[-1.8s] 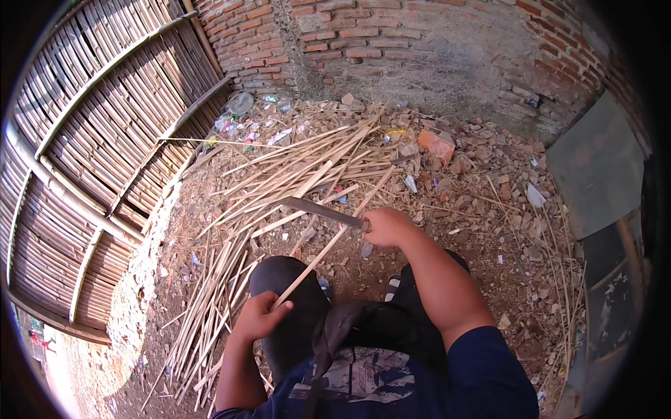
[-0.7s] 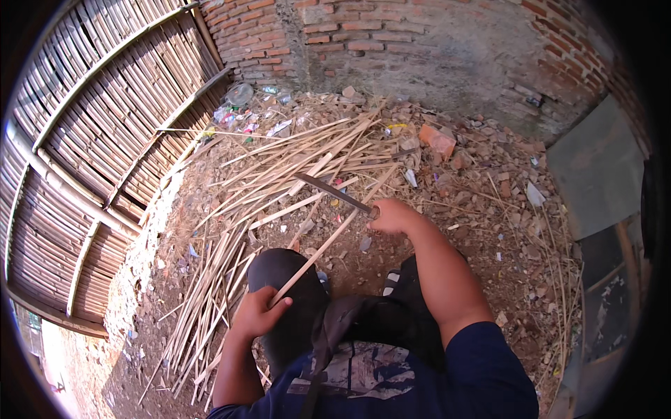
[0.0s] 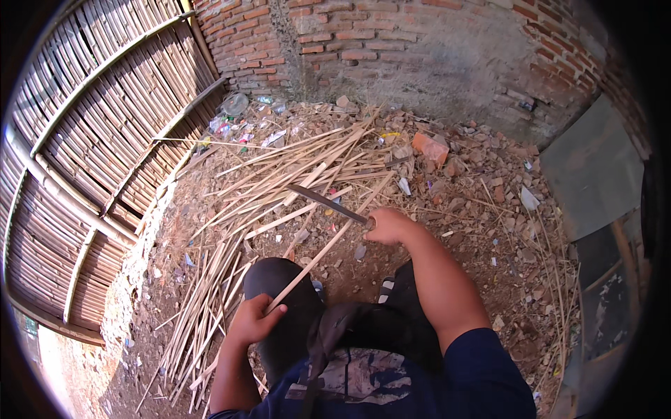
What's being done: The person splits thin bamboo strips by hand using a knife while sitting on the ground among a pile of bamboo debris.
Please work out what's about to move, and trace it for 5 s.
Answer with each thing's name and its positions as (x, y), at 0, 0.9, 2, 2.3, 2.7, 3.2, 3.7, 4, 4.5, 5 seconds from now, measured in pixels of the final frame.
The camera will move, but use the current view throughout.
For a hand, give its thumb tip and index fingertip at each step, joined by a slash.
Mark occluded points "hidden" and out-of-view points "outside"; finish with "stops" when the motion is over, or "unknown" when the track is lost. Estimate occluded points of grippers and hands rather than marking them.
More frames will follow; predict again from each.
long dark machete knife: (338, 207) (318, 232) (327, 226) (324, 227) (317, 234) (309, 240) (311, 241) (313, 256) (300, 262) (304, 256)
right hand: (366, 238)/(372, 227) (355, 254)/(356, 240) (360, 250)/(362, 237) (360, 251)/(360, 238) (357, 255)/(352, 240) (355, 253)/(347, 239) (357, 255)/(358, 244) (358, 262)/(357, 251) (348, 266)/(349, 255) (352, 265)/(353, 251)

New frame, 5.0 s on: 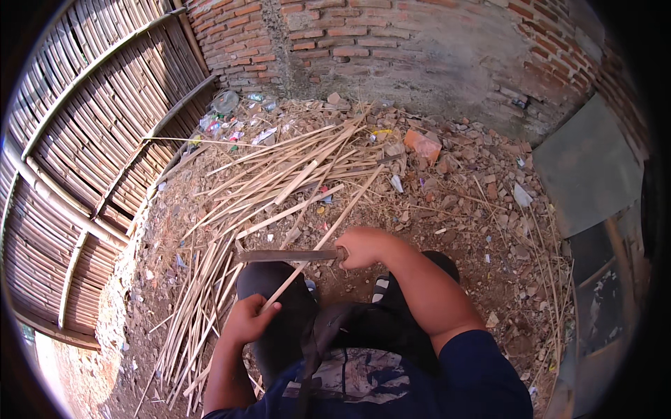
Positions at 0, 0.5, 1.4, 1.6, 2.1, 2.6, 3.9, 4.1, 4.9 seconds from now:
long dark machete knife: (299, 256) (314, 231) (303, 248) (325, 220) (312, 235) (316, 233) (303, 249) (334, 205) (315, 238)
right hand: (347, 265)/(349, 251) (357, 253)/(359, 240) (346, 265)/(345, 250) (360, 247)/(361, 234) (353, 256)/(353, 242) (355, 254)/(353, 239) (351, 262)/(349, 249) (365, 240)/(367, 229) (357, 257)/(355, 242)

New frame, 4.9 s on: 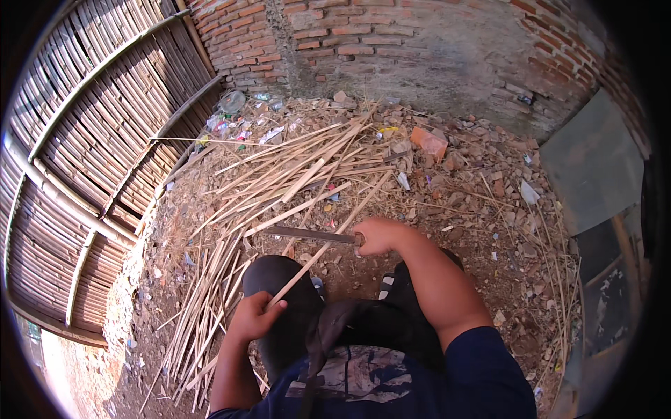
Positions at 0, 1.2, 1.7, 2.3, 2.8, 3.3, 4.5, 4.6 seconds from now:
long dark machete knife: (320, 235) (328, 222) (321, 226) (320, 229) (328, 219) (325, 222) (312, 237) (314, 233)

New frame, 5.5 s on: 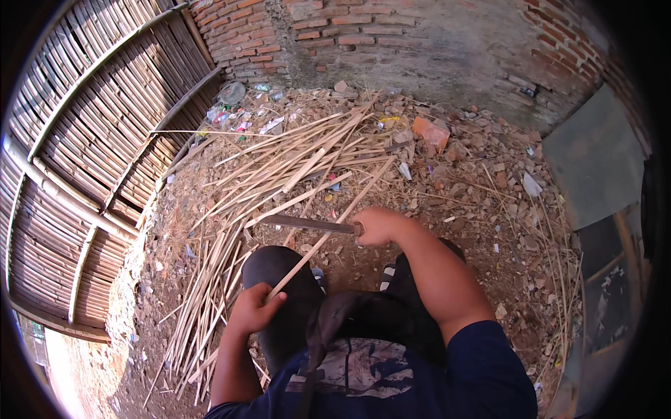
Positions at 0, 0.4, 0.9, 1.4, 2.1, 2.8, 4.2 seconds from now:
long dark machete knife: (318, 224) (328, 206) (313, 226) (320, 220) (318, 221) (329, 201) (324, 207)
right hand: (363, 242)/(357, 229) (365, 232)/(362, 220) (357, 246)/(350, 232) (359, 241)/(355, 225) (357, 242)/(356, 228) (367, 229)/(362, 216) (360, 238)/(362, 226)

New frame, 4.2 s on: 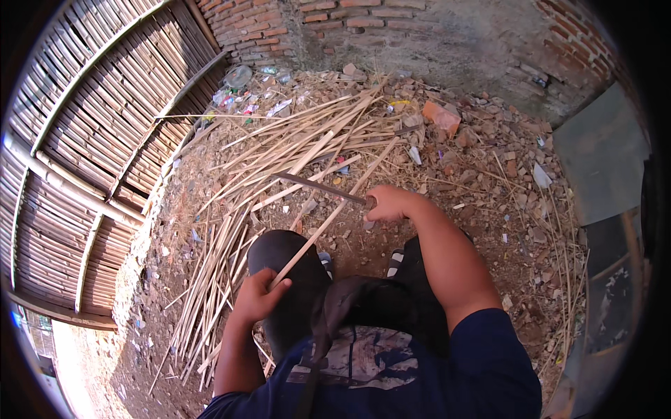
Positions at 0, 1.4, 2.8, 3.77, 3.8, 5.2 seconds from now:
long dark machete knife: (331, 191) (326, 206) (328, 200) (328, 203) stops

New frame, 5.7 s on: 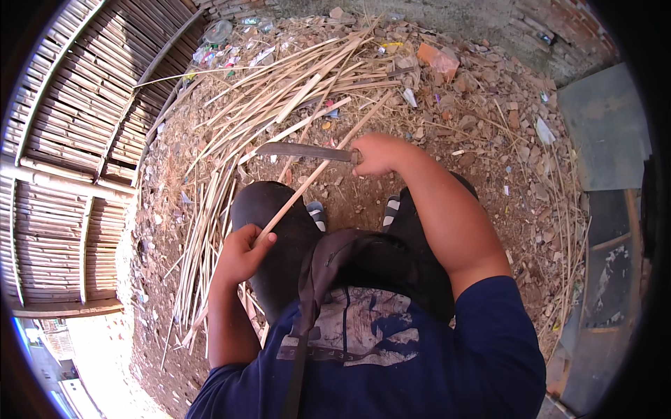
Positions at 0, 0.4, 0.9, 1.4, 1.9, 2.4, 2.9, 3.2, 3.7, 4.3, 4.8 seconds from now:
long dark machete knife: (316, 152) (310, 156) (313, 146) (311, 152) (302, 171) (309, 166) (313, 154) (319, 135) (314, 149) stops

